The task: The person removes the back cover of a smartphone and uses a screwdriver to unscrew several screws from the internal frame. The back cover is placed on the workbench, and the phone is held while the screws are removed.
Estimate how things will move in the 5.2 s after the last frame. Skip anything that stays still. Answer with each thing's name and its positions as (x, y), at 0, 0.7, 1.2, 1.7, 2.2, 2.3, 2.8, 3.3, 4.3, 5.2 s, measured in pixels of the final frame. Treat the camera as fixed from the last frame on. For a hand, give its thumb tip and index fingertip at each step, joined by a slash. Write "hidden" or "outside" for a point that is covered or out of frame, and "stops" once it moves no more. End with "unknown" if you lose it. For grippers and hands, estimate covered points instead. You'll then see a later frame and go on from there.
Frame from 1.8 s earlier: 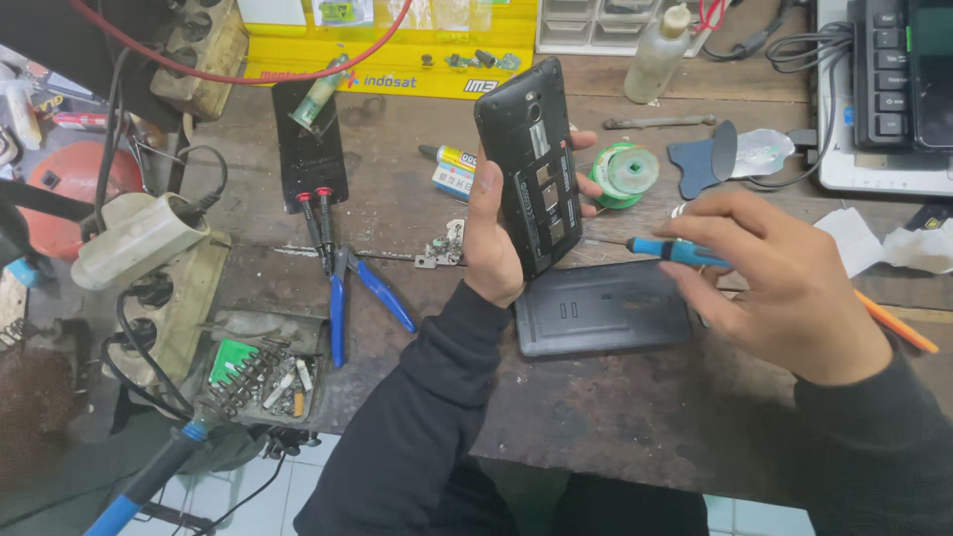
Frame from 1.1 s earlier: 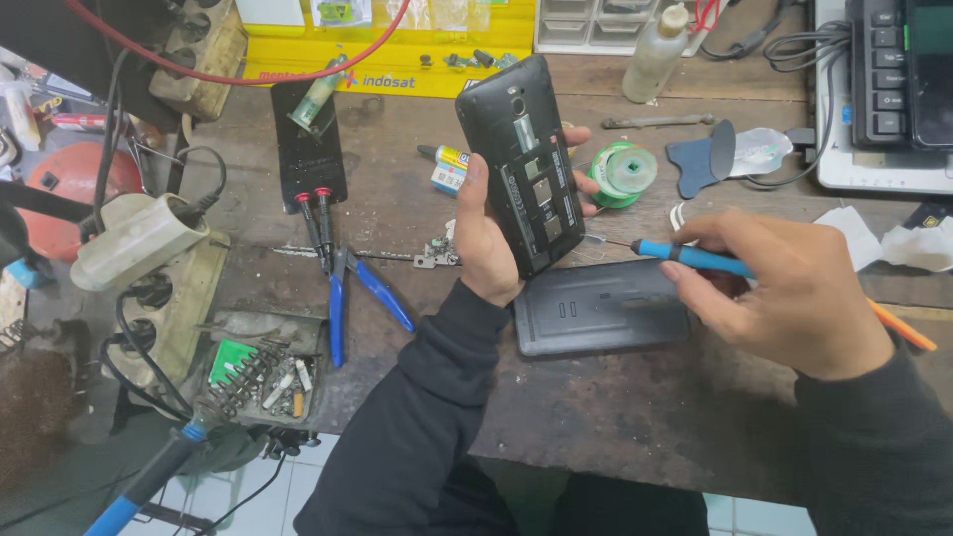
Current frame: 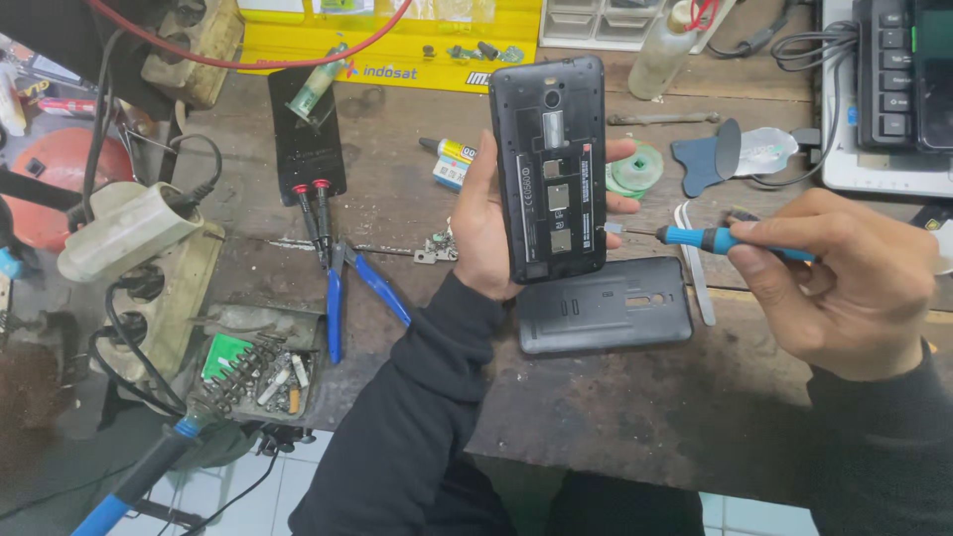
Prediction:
black smartphone with exposed internal frame: (551, 170) (565, 173) (550, 164) (518, 154) (518, 168) (522, 172) (519, 176) (526, 180) (521, 175) (519, 173)
blue and black precision screwdriver: (722, 241) (701, 246) (696, 166) (680, 180) (670, 211) (673, 218) (660, 219) (651, 217) (667, 208) (667, 199)
left hand: (487, 135)/(605, 126) (511, 138)/(621, 142) (493, 128)/(598, 120) (456, 126)/(561, 105) (453, 133)/(555, 100) (460, 136)/(556, 101) (462, 137)/(553, 107) (466, 142)/(559, 114) (465, 139)/(523, 87) (461, 141)/(551, 109)
right hand: (732, 241)/(753, 235) (724, 263)/(751, 237) (706, 180)/(710, 150) (714, 206)/(715, 172) (706, 230)/(683, 194) (695, 239)/(689, 195) (687, 233)/(698, 238) (684, 230)/(671, 221) (675, 239)/(670, 186) (680, 222)/(675, 182)

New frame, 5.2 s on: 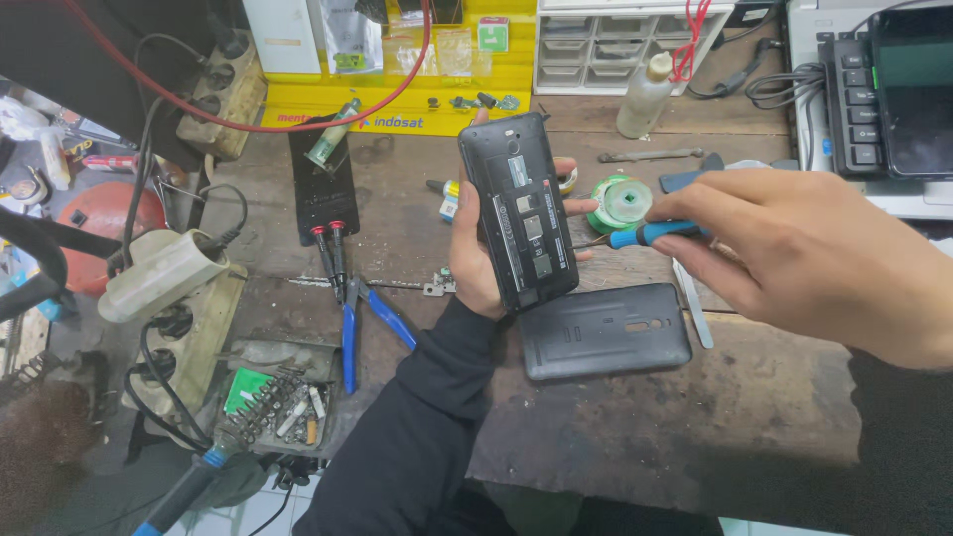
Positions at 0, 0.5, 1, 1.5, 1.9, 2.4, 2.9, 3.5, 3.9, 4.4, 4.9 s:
blue and black precision screwdriver: (655, 232) (654, 234) (651, 233) (650, 233) (649, 233) (648, 233) (649, 235) (669, 222) (672, 211) (670, 211) (642, 216)
left hand: (466, 185)/(547, 154) (466, 184)/(545, 150) (462, 183)/(541, 147) (462, 184)/(542, 150) (462, 185)/(543, 149) (461, 184)/(541, 150) (461, 185)/(539, 150) (460, 183)/(539, 144) (472, 184)/(568, 157) stops
right hand: (668, 252)/(661, 216) (667, 254)/(648, 220) (663, 249)/(650, 211) (659, 260)/(650, 213) (670, 249)/(643, 222) (656, 259)/(638, 211) (652, 267)/(641, 210) (680, 238)/(663, 205) (678, 221)/(675, 200) (682, 228)/(667, 200) (688, 226)/(656, 217)

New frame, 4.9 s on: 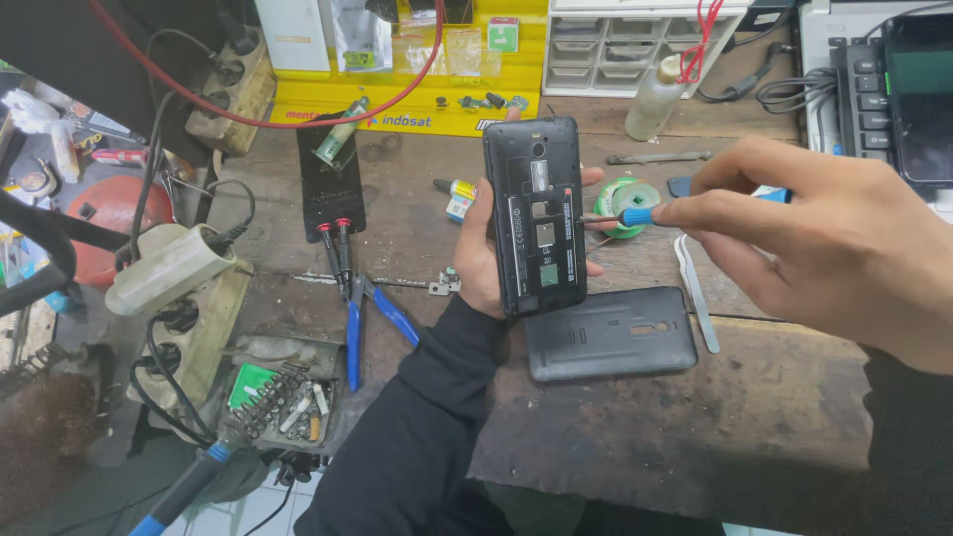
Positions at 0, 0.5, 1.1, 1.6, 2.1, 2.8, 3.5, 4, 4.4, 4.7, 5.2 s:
blue and black precision screwdriver: (652, 216) (653, 217) (644, 225) (668, 214) (666, 216) (672, 218) (670, 218) (674, 222) (675, 219) (687, 214) (684, 220)
left hand: (483, 182)/(571, 155) (488, 185)/(565, 152) (500, 188)/(537, 140) (495, 184)/(520, 124) (494, 184)/(519, 124) (494, 183)/(556, 144) (493, 186)/(558, 149) (495, 188)/(518, 126) (497, 188)/(529, 130) (494, 185)/(560, 148) (494, 185)/(569, 153)
right hand: (698, 227)/(667, 217) (687, 231)/(683, 214) (666, 244)/(664, 227) (675, 232)/(676, 195) (668, 244)/(673, 192) (671, 235)/(676, 179) (666, 234)/(669, 204) (661, 240)/(675, 209) (663, 235)/(669, 206) (673, 231)/(683, 206) (673, 233)/(678, 215)

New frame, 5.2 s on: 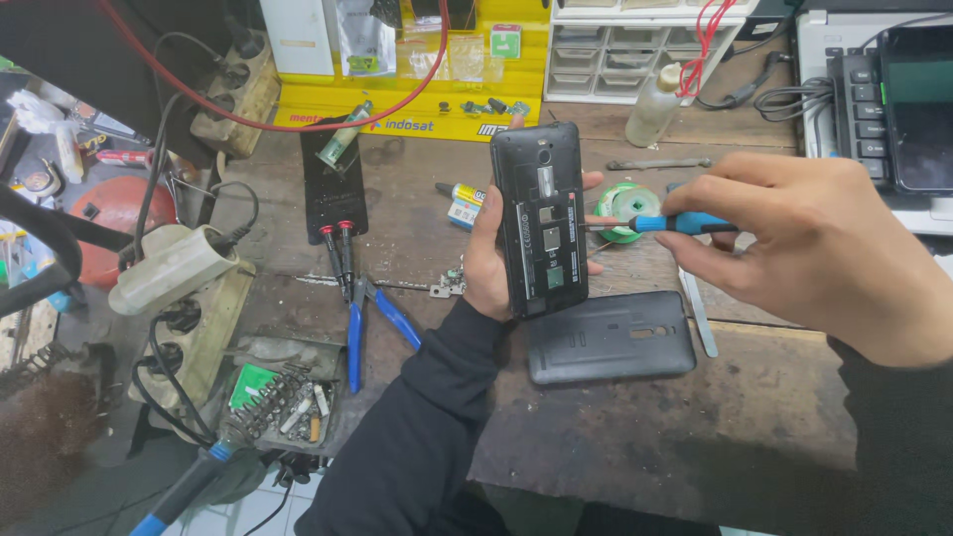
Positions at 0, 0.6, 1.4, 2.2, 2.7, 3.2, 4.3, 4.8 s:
black smartphone with exposed internal frame: (541, 219) (535, 218) (536, 218) (538, 219) (543, 222) (548, 225) (560, 234) (557, 230)
blue and black precision screwdriver: (682, 223) (682, 218) (691, 210) (696, 210) (695, 200) (691, 205) stops
left hand: (495, 188)/(569, 157) (481, 185)/(571, 160) (482, 186)/(577, 169) (487, 184)/(577, 166) (495, 189)/(577, 164) (504, 193)/(582, 172) (527, 204)/(547, 137) (522, 197)/(545, 131)
right hand: (672, 236)/(676, 218) (663, 238)/(676, 210) (674, 229)/(684, 206) (676, 225)/(687, 202) (676, 213)/(687, 192) (671, 216)/(676, 196) (675, 212)/(674, 193) (680, 219)/(678, 184)

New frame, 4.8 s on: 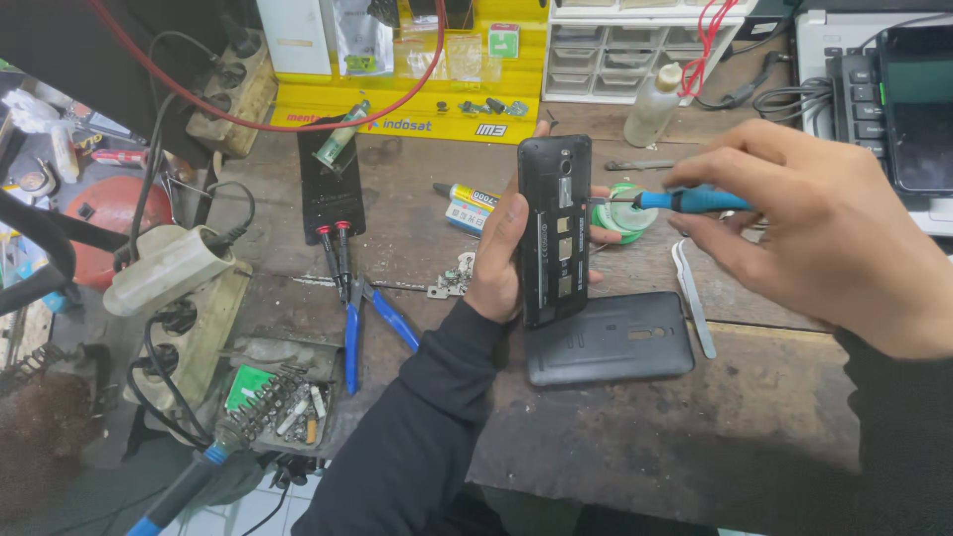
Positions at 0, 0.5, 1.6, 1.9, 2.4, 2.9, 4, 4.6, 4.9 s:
blue and black precision screwdriver: (685, 201) (684, 203) (686, 205) (700, 201) (692, 205) (688, 209) (706, 197) (718, 176) (719, 178)
left hand: (520, 198)/(543, 131) (520, 198)/(543, 131) (517, 196)/(543, 129) (507, 195)/(537, 134) (502, 193)/(574, 157) (525, 201)/(546, 131) (507, 192)/(542, 129) (513, 201)/(556, 139) (516, 201)/(560, 138)
right hand: (678, 220)/(677, 185) (679, 216)/(666, 196) (668, 225)/(672, 194) (683, 209)/(692, 187) (675, 214)/(680, 193) (675, 210)/(690, 202) (682, 200)/(695, 186) (693, 170)/(706, 169) (690, 174)/(705, 170)

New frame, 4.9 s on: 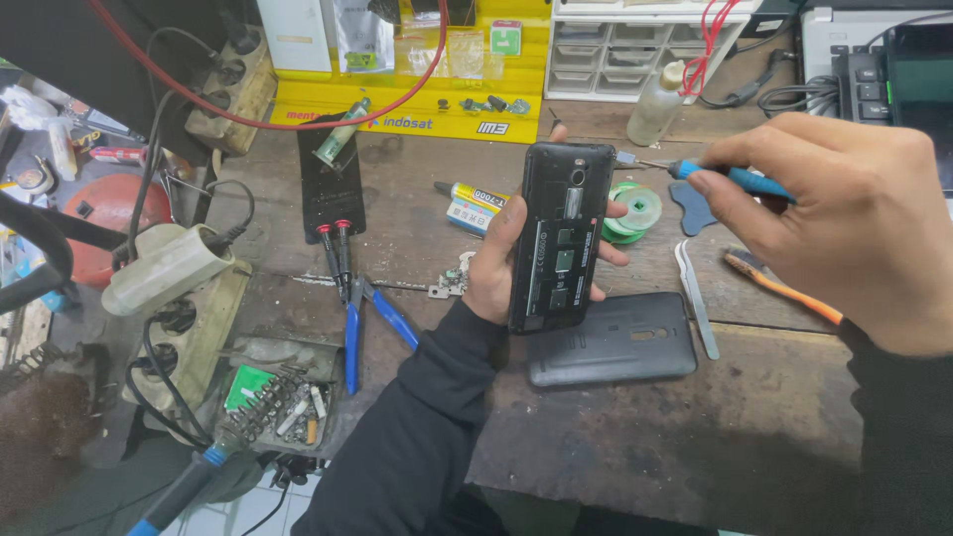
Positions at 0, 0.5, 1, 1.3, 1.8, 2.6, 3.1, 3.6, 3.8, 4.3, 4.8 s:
left hand: (518, 199)/(562, 136) (555, 219)/(586, 152) (552, 218)/(579, 150) (557, 222)/(581, 151) (557, 221)/(581, 151) (552, 219)/(576, 150) (550, 214)/(575, 145) (526, 208)/(561, 140) stops
right hand: (695, 173)/(710, 169) (710, 180)/(724, 187) (696, 190)/(718, 167) (705, 175)/(721, 178) (687, 196)/(708, 153) (691, 186)/(715, 177) (691, 188)/(711, 181) (694, 190)/(714, 165) (683, 190)/(710, 165) (678, 200)/(703, 180) (687, 191)/(704, 164)

